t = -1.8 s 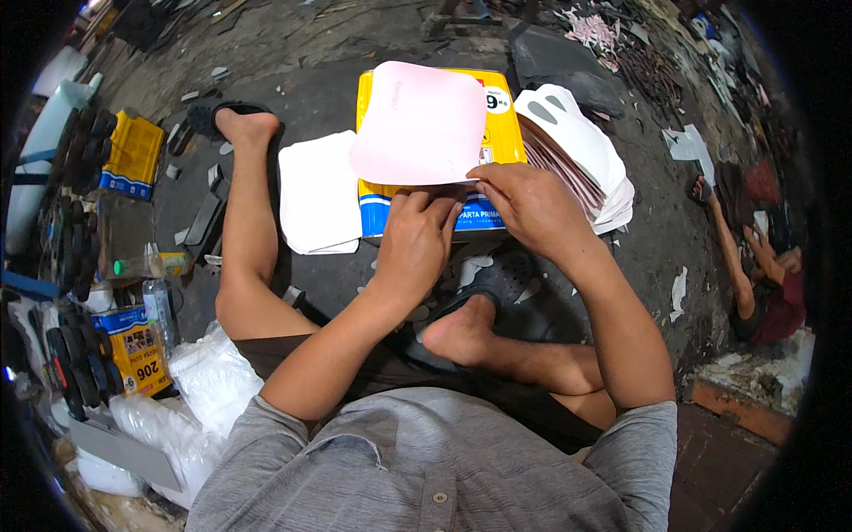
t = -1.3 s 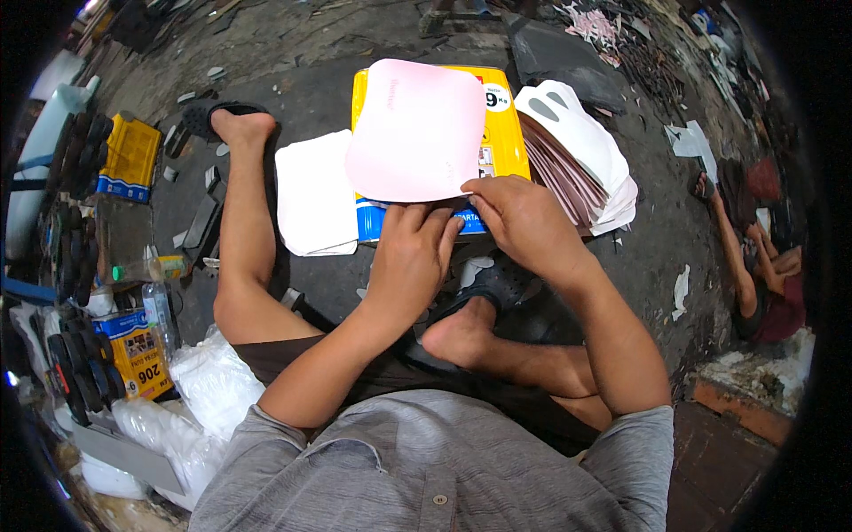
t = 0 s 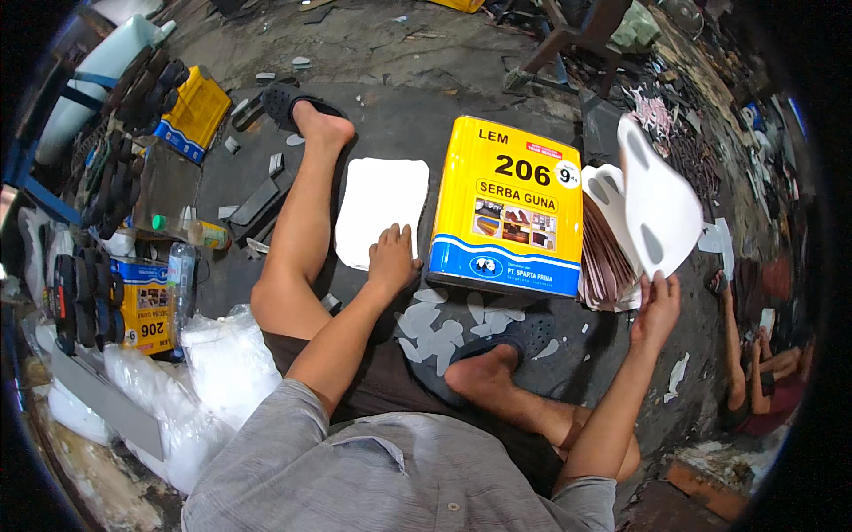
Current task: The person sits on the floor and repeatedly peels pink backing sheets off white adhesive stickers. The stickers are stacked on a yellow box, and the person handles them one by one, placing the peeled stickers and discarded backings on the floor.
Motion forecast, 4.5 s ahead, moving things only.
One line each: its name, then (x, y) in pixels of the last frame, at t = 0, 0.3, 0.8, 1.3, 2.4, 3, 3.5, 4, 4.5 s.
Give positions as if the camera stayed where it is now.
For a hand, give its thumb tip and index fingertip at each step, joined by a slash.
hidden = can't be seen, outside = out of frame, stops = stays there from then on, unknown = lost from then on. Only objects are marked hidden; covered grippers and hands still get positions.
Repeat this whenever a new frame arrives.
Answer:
pink and white sheet: (658, 197) (622, 217) stops
pink and white sheet: (382, 210) (381, 210) (380, 207) (379, 205) (378, 205) (306, 107) (574, 199) (586, 192) (538, 181)
gray teardrop patch: hidden hidden hidden hidden hidden hidden (431, 297) (425, 313) (512, 247)
left hand: (414, 257)/(405, 226) (388, 234)/(390, 238) (389, 251)/(391, 250) (381, 245)/(378, 235) (384, 234)/(372, 223) (246, 93)/(241, 75) (435, 313)/(434, 309) (414, 329)/(411, 326) (500, 261)/(494, 250)
right hand: (661, 272)/(662, 265) (467, 310)/(469, 281) (386, 277)/(393, 249) (385, 248)/(389, 252) (389, 234)/(387, 245) (377, 263)/(395, 264) (660, 193)/(647, 173) (660, 175)/(637, 173) (544, 239)/(537, 216)

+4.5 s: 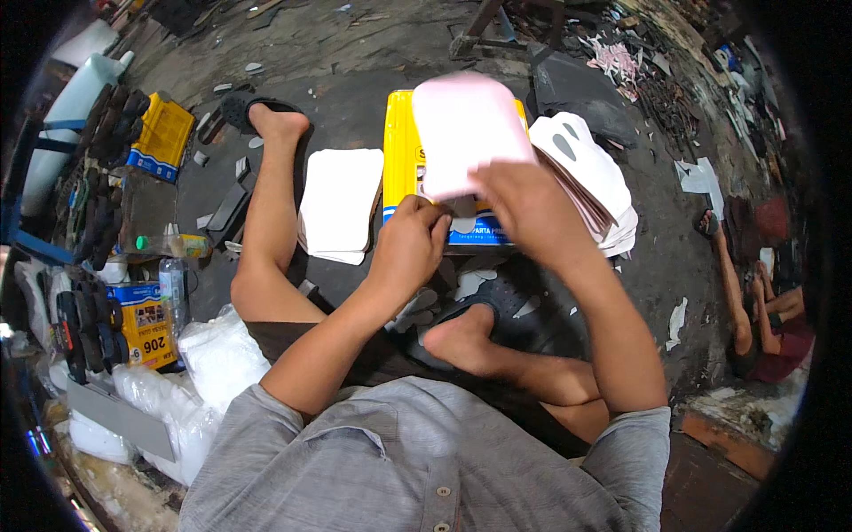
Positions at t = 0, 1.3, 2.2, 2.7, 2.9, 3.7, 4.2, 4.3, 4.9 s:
pink and white sheet: (471, 136) (473, 146) (475, 141) (477, 139) (476, 137) (477, 145) (476, 154) (477, 155) (551, 142)
gray teardrop patch: (461, 206) (449, 221) hidden hidden (447, 192) hidden hidden hidden (609, 118)
left hand: (450, 221)/(444, 212) (441, 230)/(444, 216) (452, 222)/(449, 207) (456, 213)/(448, 207) (452, 212)/(448, 200) (453, 226)/(449, 211) (426, 228)/(448, 197) (416, 218)/(452, 195) (416, 298)/(430, 284)
right hand: (482, 191)/(473, 170) (469, 251)/(486, 250) (481, 202)/(483, 189) (485, 200)/(476, 183) (484, 194)/(481, 182) (479, 210)/(473, 199) (476, 234)/(464, 217) (476, 238)/(464, 221) (666, 107)/(651, 67)

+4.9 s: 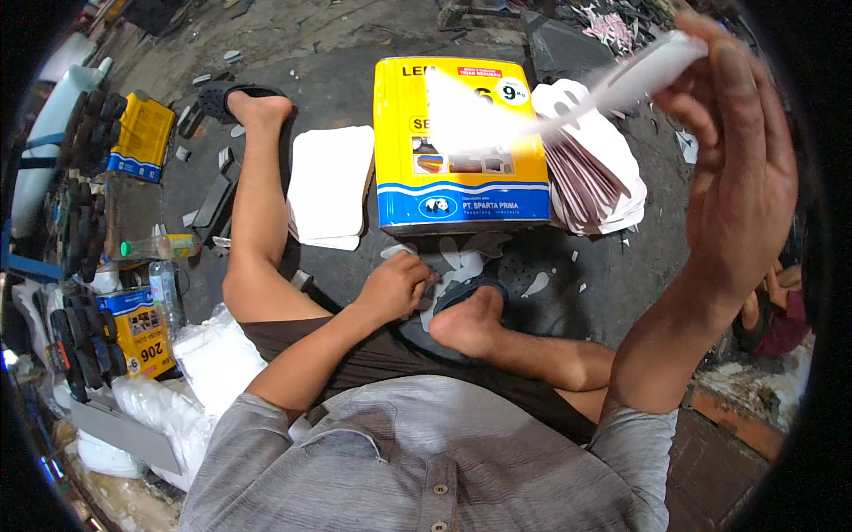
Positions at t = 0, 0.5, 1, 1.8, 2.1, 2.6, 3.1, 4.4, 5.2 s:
pink and white sheet: (566, 104) (467, 130) (471, 134) (469, 132) (471, 119) (471, 115) (469, 115) (470, 125) (471, 125)
gray teardrop patch: hidden hidden (404, 178) hidden hidden (447, 179) (448, 178) hidden hidden
left hand: (418, 282)/(432, 266) (434, 272)/(439, 258) (392, 204)/(390, 192) (438, 215)/(435, 203) (442, 202)/(439, 190) (450, 197)/(441, 185) (450, 194)/(443, 185) (449, 226)/(441, 203) (432, 225)/(428, 197)
right hand: (701, 66)/(679, 22) (464, 227)/(455, 168) (478, 214)/(464, 179) (473, 225)/(463, 200) (480, 196)/(472, 168) (485, 185)/(477, 165) (484, 183)/(474, 166) (481, 210)/(466, 189) (475, 218)/(459, 192)

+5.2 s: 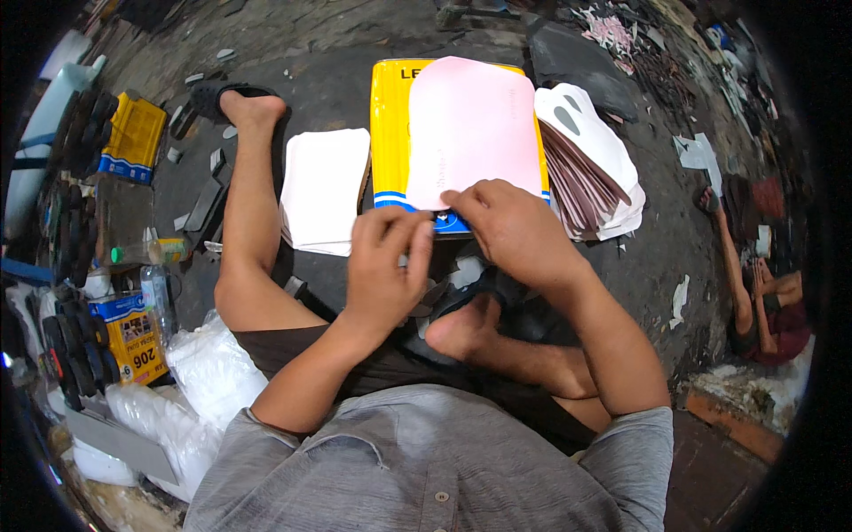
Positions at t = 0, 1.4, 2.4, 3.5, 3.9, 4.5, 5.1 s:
pink and white sheet: (473, 132) (595, 144) stops
pink and white sheet: (324, 186) (321, 181) (488, 131) (458, 131) stops
left hand: (431, 234)/(427, 205) (316, 198)/(317, 196) (399, 278)/(380, 287) (440, 220)/(429, 212) (447, 213)/(437, 204) stops
right hand: (475, 226)/(459, 200) (423, 262)/(415, 238) (581, 75)/(571, 68) (472, 204)/(461, 184) (476, 189)/(466, 173) (476, 192)/(466, 177) (476, 198)/(467, 182)

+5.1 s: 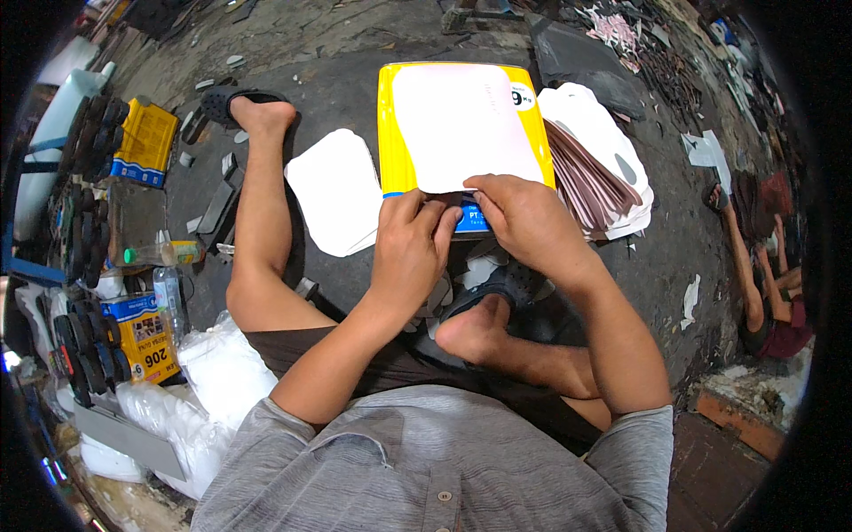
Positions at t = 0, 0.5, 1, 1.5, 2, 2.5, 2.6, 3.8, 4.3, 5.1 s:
pink and white sheet: (462, 129) (465, 134) (466, 139) (467, 125) (474, 105) (464, 127) (466, 120) (476, 116) (476, 120) (477, 129)
gray teardrop patch: hidden hidden hidden hidden hidden (411, 244) (414, 213) (451, 176) (452, 182) hidden
left hand: (457, 216)/(445, 208) (458, 244)/(449, 217) (433, 234)/(433, 207) (396, 197)/(406, 166) (424, 306)/(442, 285) (412, 258)/(407, 242) (414, 228)/(405, 205) (459, 206)/(452, 192) (459, 207)/(451, 198) (451, 212)/(443, 205)
right hand: (482, 198)/(474, 183) (478, 209)/(470, 196) (471, 227)/(457, 198) (512, 196)/(499, 160) (532, 18)/(541, 13) (446, 210)/(444, 170) (448, 196)/(441, 159) (497, 175)/(493, 164) (492, 183)/(491, 174) (481, 201)/(478, 186)

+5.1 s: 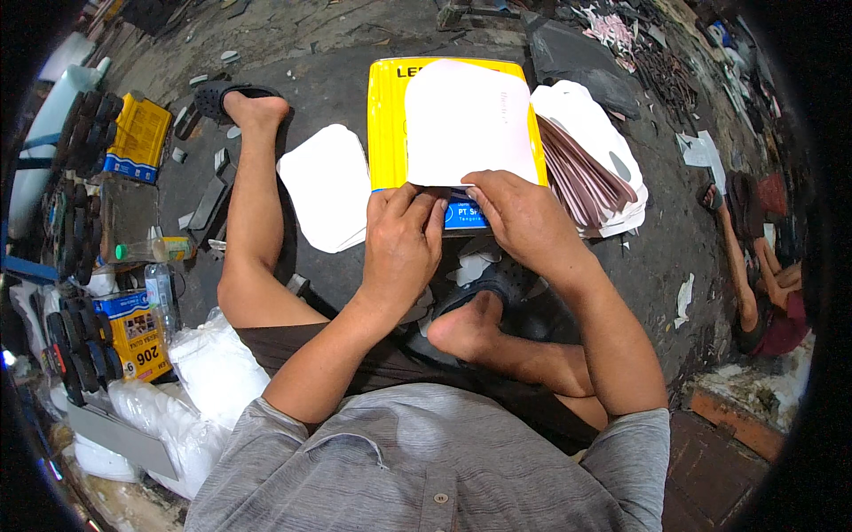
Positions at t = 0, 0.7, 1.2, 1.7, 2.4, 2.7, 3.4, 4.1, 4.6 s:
pink and white sheet: (470, 124) (471, 132) (472, 137) (635, 101) (589, 135) stops
pink and white sheet: (324, 188) (324, 188) (324, 188) (324, 188) (277, 178) (175, 142) (506, 99) (450, 92) (442, 98)
gray teardrop patch: hidden hidden hidden (586, 75) (561, 119) stops
gray teardrop patch: hidden hidden hidden (673, 113) (616, 152) stops
gray teardrop patch: hidden hidden hidden hidden hidden hidden hidden (444, 222) (444, 194)
left hand: (443, 208)/(435, 200) (441, 237)/(438, 213) (400, 188)/(441, 158) (359, 204)/(347, 185) (355, 206)/(353, 207) (224, 152)/(229, 151) (419, 298)/(424, 274) (415, 260)/(431, 235) (455, 223)/(441, 203)
right hand: (474, 196)/(471, 181) (478, 214)/(467, 195) (469, 227)/(452, 198) (680, 147)/(682, 141) (359, 262)/(361, 235) (355, 261)/(362, 228) (616, 65)/(596, 55) (485, 168)/(482, 154) (493, 165)/(495, 151)

